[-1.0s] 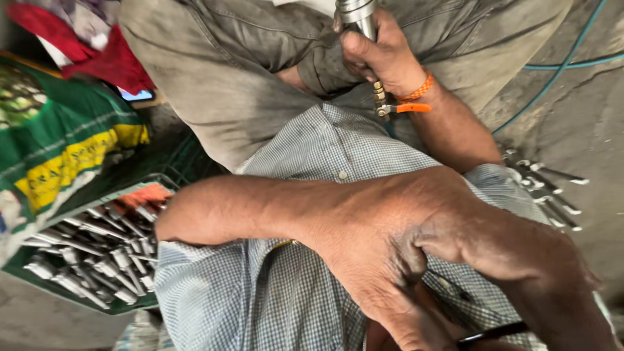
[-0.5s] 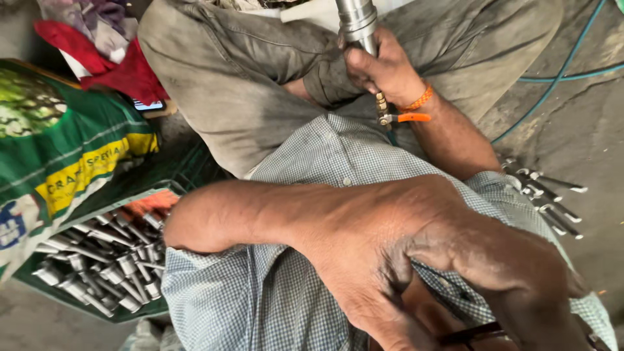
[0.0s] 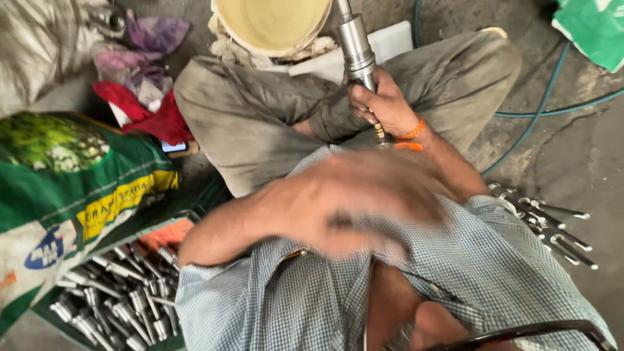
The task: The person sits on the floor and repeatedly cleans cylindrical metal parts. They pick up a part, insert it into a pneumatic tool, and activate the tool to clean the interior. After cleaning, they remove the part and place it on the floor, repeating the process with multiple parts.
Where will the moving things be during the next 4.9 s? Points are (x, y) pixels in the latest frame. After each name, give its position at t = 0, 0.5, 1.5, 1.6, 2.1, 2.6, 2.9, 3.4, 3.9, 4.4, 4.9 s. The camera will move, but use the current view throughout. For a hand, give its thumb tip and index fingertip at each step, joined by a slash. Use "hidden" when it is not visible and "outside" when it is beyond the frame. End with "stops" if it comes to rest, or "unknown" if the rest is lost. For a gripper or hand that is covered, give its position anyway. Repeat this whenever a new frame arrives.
steel pneumatic tool with orange valve and air hose: (365, 82) (402, 45) (355, 91) (349, 87) (339, 79) (339, 78) (342, 75) (365, 53) (378, 45) (345, 9) outside
cylindrical steel part with long stem: (351, 33) outside (317, 35) (313, 32) (300, 35) (299, 37) (301, 34) (313, 27) (322, 25) outside outside
left hand: (384, 265)/(417, 222) (405, 151)/(405, 127) (346, 64)/(364, 68) (342, 64)/(359, 61) (330, 65)/(357, 54) (322, 62)/(357, 52) (319, 59)/(354, 57) (348, 82)/(366, 51) (355, 90)/(362, 51) (358, 91)/(359, 51) (354, 91)/(356, 55)
right hand: (355, 88)/(349, 82) (387, 46)/(390, 43) (371, 110)/(372, 85) (360, 122)/(363, 86) (353, 127)/(341, 83) (353, 128)/(346, 81) (362, 115)/(357, 75) (411, 54)/(374, 49) (438, 34)/(377, 54) (395, 0)/(366, 6) outside

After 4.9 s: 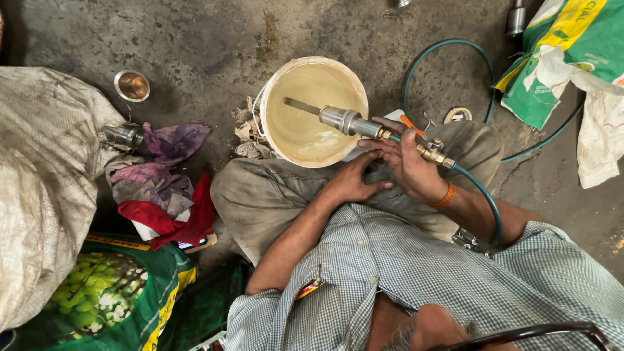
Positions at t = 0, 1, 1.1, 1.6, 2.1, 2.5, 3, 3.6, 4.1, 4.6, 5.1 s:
steel pneumatic tool with orange valve and air hose: (366, 128) (385, 171) (382, 174) (405, 210) (389, 184) (407, 156) (412, 160) (413, 144) (409, 136) (416, 140) (431, 129)
cylindrical steel part with long stem: (322, 112) (345, 138) (343, 138) (371, 167) (367, 145) (395, 112) (404, 116) (373, 94) hidden hidden hidden
left hand: (389, 188)/(380, 154) (341, 137)/(371, 140) (342, 137)/(369, 147) (379, 186)/(399, 183) (412, 164)/(400, 158) (405, 168)/(388, 131) (398, 158)/(382, 126) (387, 116)/(374, 101) outside (208, 265)/(206, 262) outside
right hand: (413, 133)/(376, 121) (410, 208)/(405, 167) (397, 210)/(405, 179) (430, 215)/(416, 194) (368, 196)/(366, 186) (391, 171)/(391, 146) (396, 172)/(399, 146) (400, 161)/(402, 146) (397, 154)/(398, 138) (400, 156)/(407, 155) (417, 137)/(423, 139)

